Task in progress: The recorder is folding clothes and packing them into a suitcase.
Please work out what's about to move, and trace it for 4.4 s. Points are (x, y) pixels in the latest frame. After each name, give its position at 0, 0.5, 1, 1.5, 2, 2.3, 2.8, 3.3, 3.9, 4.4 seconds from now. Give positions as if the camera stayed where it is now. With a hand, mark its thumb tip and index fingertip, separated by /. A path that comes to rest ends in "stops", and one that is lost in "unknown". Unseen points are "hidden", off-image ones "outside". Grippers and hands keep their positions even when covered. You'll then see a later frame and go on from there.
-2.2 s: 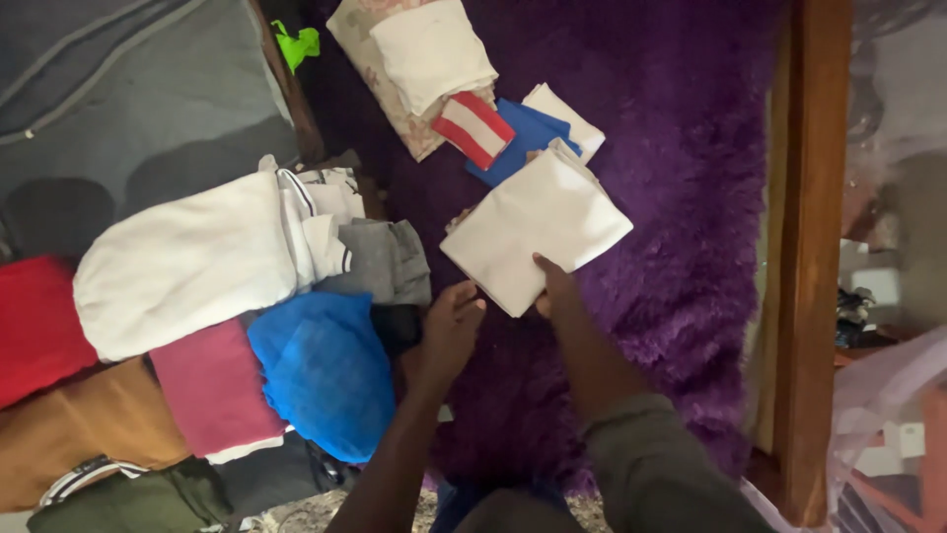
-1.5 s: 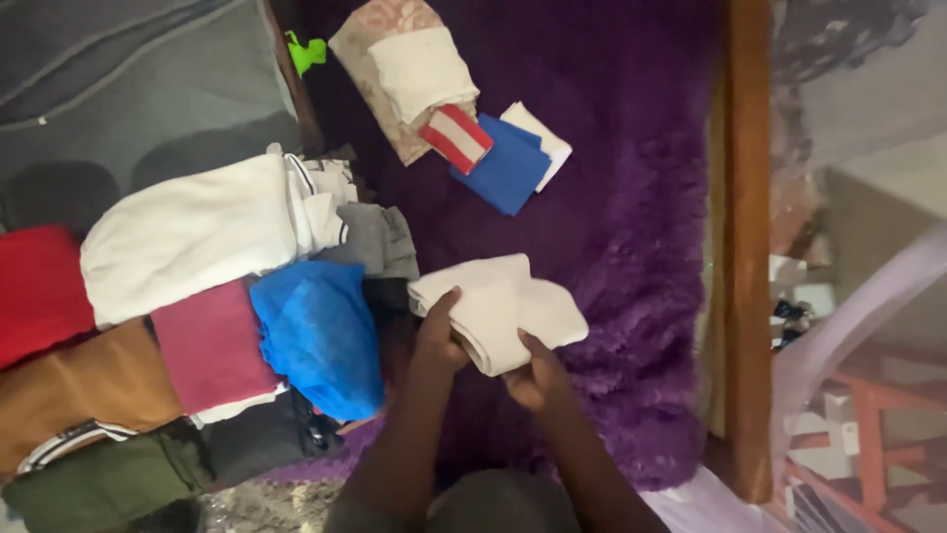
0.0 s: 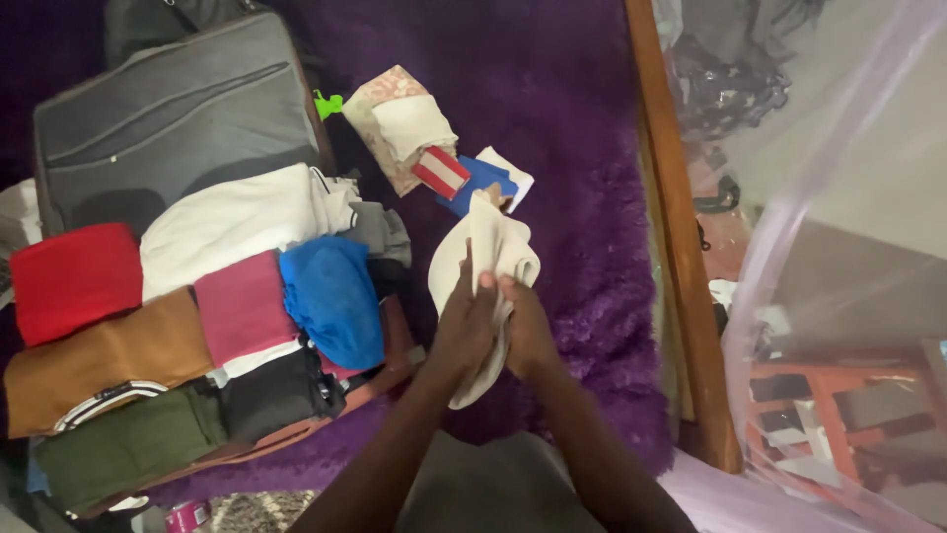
cream sweatshirt with tan trim: (482, 274) (487, 286) (483, 289) (495, 299) (507, 262) (456, 303) (399, 325) (319, 471) outside (222, 491)
left hand: (487, 273)/(472, 244) (485, 282)/(466, 256) (490, 289)/(503, 256) (462, 276)/(492, 247) (439, 297)/(476, 291) (416, 290)/(459, 283) (304, 336)/(358, 311) outside/(188, 486) outside outside/(25, 513)
right hand: (511, 279)/(480, 277) (521, 274)/(500, 266) (499, 271)/(495, 253) (516, 280)/(512, 264) (586, 240)/(554, 200) (575, 274)/(533, 249) (513, 310)/(500, 299) (406, 386)/(411, 358) (337, 457)/(329, 430) (353, 408)/(359, 388)

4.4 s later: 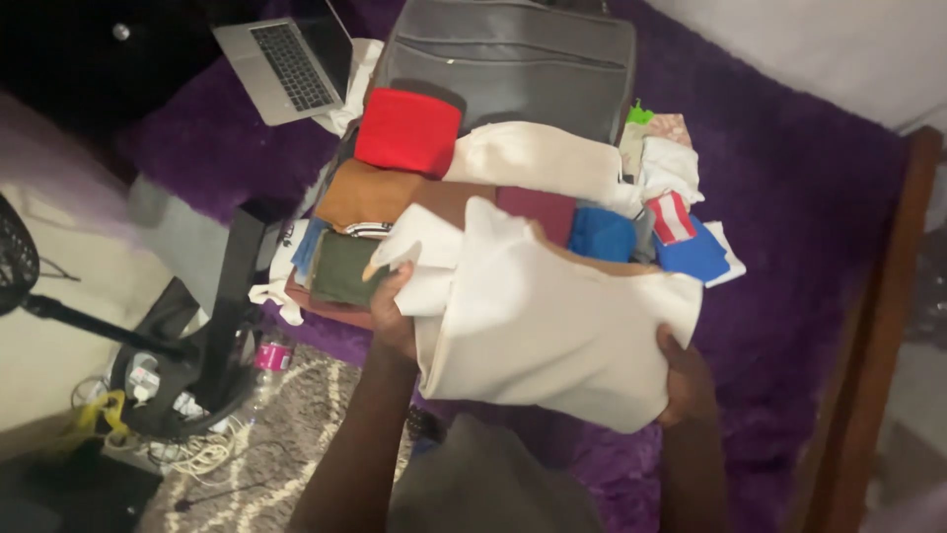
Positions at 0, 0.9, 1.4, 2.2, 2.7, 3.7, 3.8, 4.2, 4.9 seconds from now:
cream sweatshirt with tan trim: (550, 323) (464, 235) (462, 235) (443, 217) (449, 233) (465, 249) (463, 247) (450, 227) (446, 216)
left hand: (403, 267)/(443, 243) (325, 184)/(331, 177) (411, 202)/(389, 191) (441, 255)/(455, 215) (386, 184)/(388, 183) (471, 131)/(483, 143) (469, 133)/(482, 145) (410, 185)/(409, 189) (328, 190)/(330, 201)
right hand: (662, 329)/(646, 320) (547, 231)/(559, 244) (536, 223)/(544, 230) (471, 232)/(491, 222) (486, 282)/(486, 252) (490, 337)/(500, 310) (489, 335)/(501, 308) (475, 260)/(492, 237) (451, 189)/(455, 184)

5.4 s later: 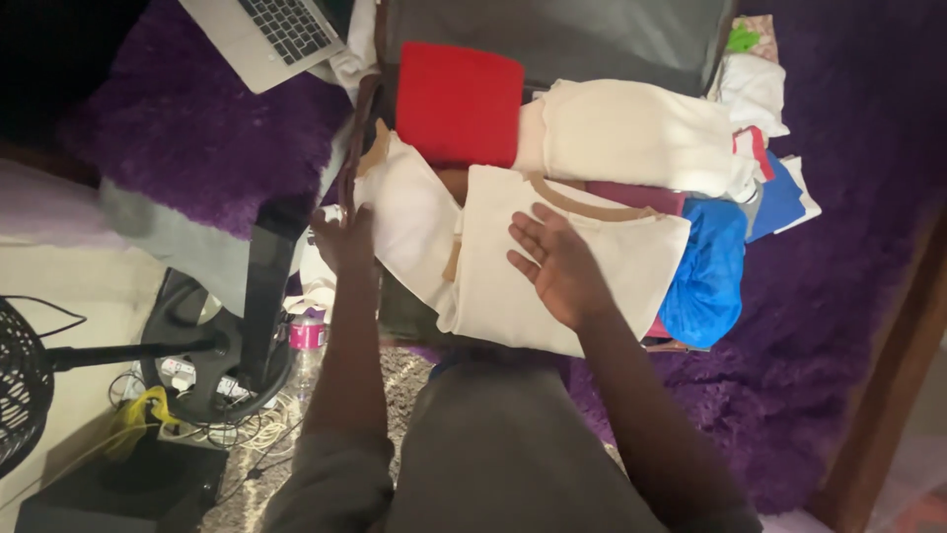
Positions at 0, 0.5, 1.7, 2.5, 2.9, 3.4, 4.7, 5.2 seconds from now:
cream sweatshirt with tan trim: (547, 264) (562, 264) (535, 248) (589, 263) (568, 260) (593, 272) (558, 271) (572, 284)
left hand: (367, 208)/(320, 211) (375, 172)/(375, 171) (365, 195)/(357, 152) (595, 242)/(587, 202) (402, 188)/(388, 176) (598, 292)/(592, 276) (469, 229)/(454, 229) (523, 244)/(518, 219)
right hand: (551, 225)/(534, 209) (484, 245)/(507, 225) (511, 232)/(515, 212) (577, 260)/(582, 243) (614, 240)/(581, 229) (668, 353)/(653, 336) (644, 296)/(669, 285) (646, 300)/(654, 276)

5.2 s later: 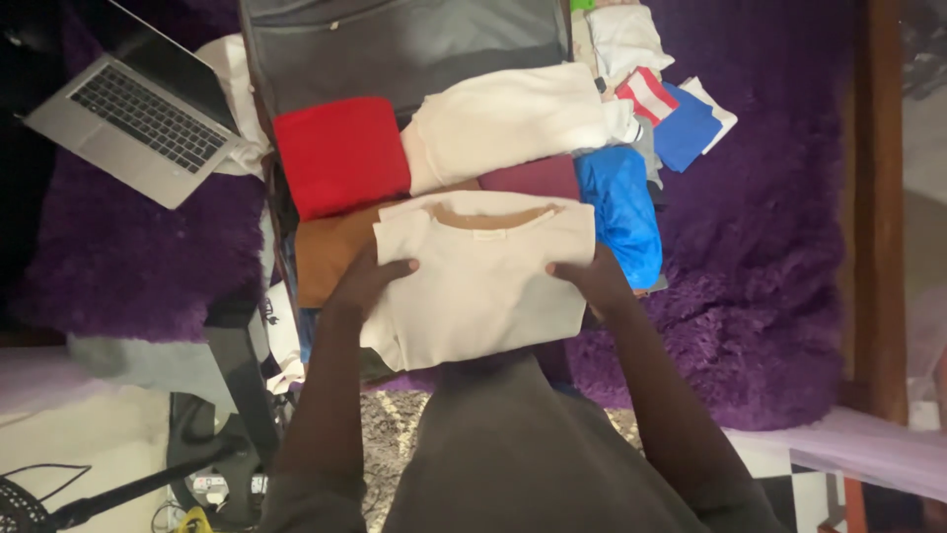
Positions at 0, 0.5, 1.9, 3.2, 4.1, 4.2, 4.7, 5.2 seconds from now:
cream sweatshirt with tan trim: (481, 281) (445, 149) (453, 231) (413, 188) (423, 179) stops
left hand: (416, 266)/(411, 244) (323, 201)/(312, 169) (388, 265)/(381, 255) (341, 234)/(326, 239) (577, 337)/(553, 322) (636, 348)/(615, 330) (720, 299)/(707, 284) (727, 207)/(721, 196)
right hand: (551, 267)/(554, 242) (589, 194)/(598, 170) (529, 264)/(529, 260) (510, 207)/(507, 215) (724, 348)/(706, 343) (758, 360)/(738, 353) (776, 348)/(753, 345) (796, 251)/(772, 249)

